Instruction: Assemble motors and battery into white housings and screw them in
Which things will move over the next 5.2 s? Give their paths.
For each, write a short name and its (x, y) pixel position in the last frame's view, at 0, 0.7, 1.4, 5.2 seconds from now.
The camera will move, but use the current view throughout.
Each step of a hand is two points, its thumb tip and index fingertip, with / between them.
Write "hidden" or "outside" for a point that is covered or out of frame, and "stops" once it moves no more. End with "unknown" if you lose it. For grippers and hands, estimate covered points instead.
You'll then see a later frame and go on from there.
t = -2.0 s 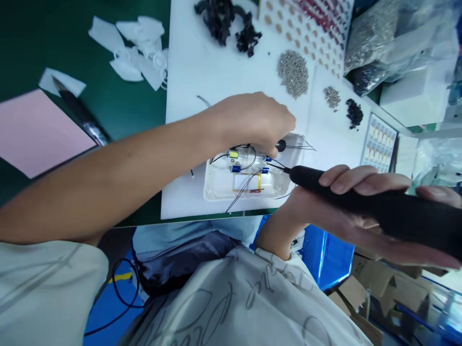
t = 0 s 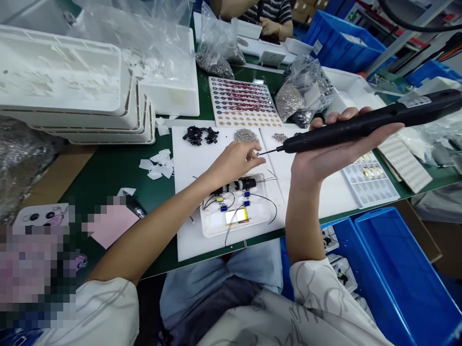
black electric screwdriver: (368, 123) (360, 132) (354, 138) hidden
left hand: (265, 160)/(264, 154) (250, 154)/(238, 168) (285, 133)/(272, 138) (244, 256)/(256, 254)
right hand: (400, 124)/(361, 111) (377, 126)/(354, 129) (358, 135)/(341, 137) unknown

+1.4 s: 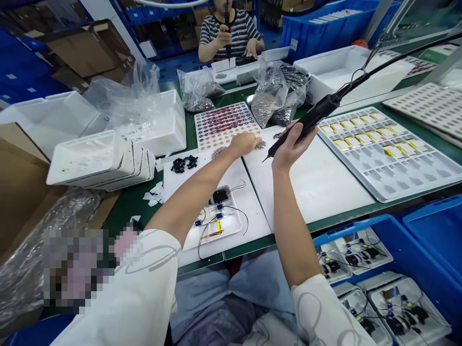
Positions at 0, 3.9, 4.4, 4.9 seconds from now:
black electric screwdriver: (305, 125) hidden hidden (265, 211)
left hand: (259, 139)/(252, 147) (190, 265)/(204, 264) (190, 257)/(210, 268) (216, 229)/(207, 195)

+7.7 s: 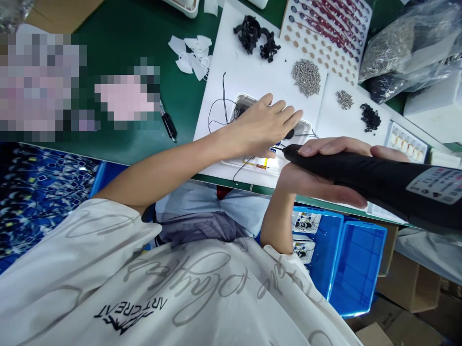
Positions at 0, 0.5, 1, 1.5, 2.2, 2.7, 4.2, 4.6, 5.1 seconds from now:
black electric screwdriver: (379, 179) (415, 178) outside outside outside stops
small round component with red wires: hidden hidden hidden hidden (302, 34) (372, 8) (214, 205) (209, 212) (216, 198)
left hand: (280, 155)/(306, 116) (273, 152)/(303, 115) (273, 153)/(297, 114) (273, 154)/(295, 116) (273, 153)/(301, 116) (286, 152)/(304, 118) (215, 214)/(217, 205) (207, 226)/(212, 215) (214, 206)/(218, 200)
right hand: (320, 200)/(380, 144) (379, 203)/(415, 144) (411, 166)/(412, 159) (407, 181)/(443, 182) (289, 38)/(300, 28) (367, 35)/(354, 53) (220, 207)/(212, 207) (214, 213)/(206, 214) (221, 203)/(214, 203)

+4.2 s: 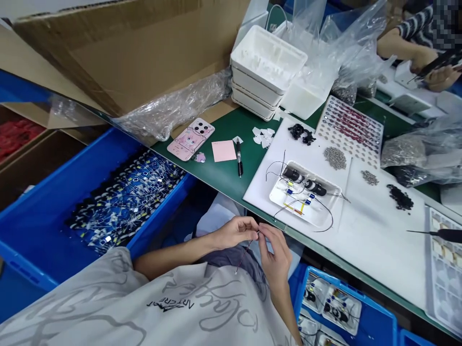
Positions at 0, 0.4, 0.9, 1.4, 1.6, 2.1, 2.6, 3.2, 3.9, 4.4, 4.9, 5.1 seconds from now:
small round component with red wires: (258, 231) (252, 236) (258, 226) (243, 213) (236, 219) (235, 215) (262, 221) (302, 206) (310, 179) (309, 177) stops
left hand: (261, 236)/(256, 234) (254, 244)/(251, 241) (260, 230)/(257, 230) (243, 212)/(246, 214) (235, 219)/(241, 218) (235, 217)/(239, 213) (267, 225)/(261, 220) (301, 206)/(293, 198) (305, 175)/(306, 176) (308, 176)/(302, 180) (310, 178)/(300, 177) (310, 178)/(300, 176)
right hand: (261, 235)/(258, 231) (255, 239)/(250, 237) (259, 234)/(257, 230) (260, 163)/(258, 164) (267, 133)/(266, 136) (278, 143)/(275, 135) (264, 230)/(263, 221) (307, 209)/(304, 206) (317, 183)/(315, 185) stops

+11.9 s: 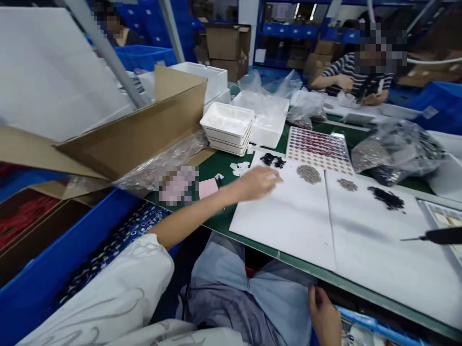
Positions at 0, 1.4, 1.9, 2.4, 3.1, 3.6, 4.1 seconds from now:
empty white housing: (227, 118) (286, 213) (287, 213) (290, 212) (277, 211) stops
left hand: (273, 186)/(280, 184) (276, 228)/(281, 232) (262, 209)/(260, 200) (256, 215)/(258, 206) (250, 219)/(252, 216) (250, 220)/(251, 217) (243, 218)/(244, 215)
right hand: (309, 290)/(308, 292) (300, 287)/(293, 286) (313, 222)/(317, 216) (310, 217)/(319, 215) (355, 243)/(343, 236) outside outside

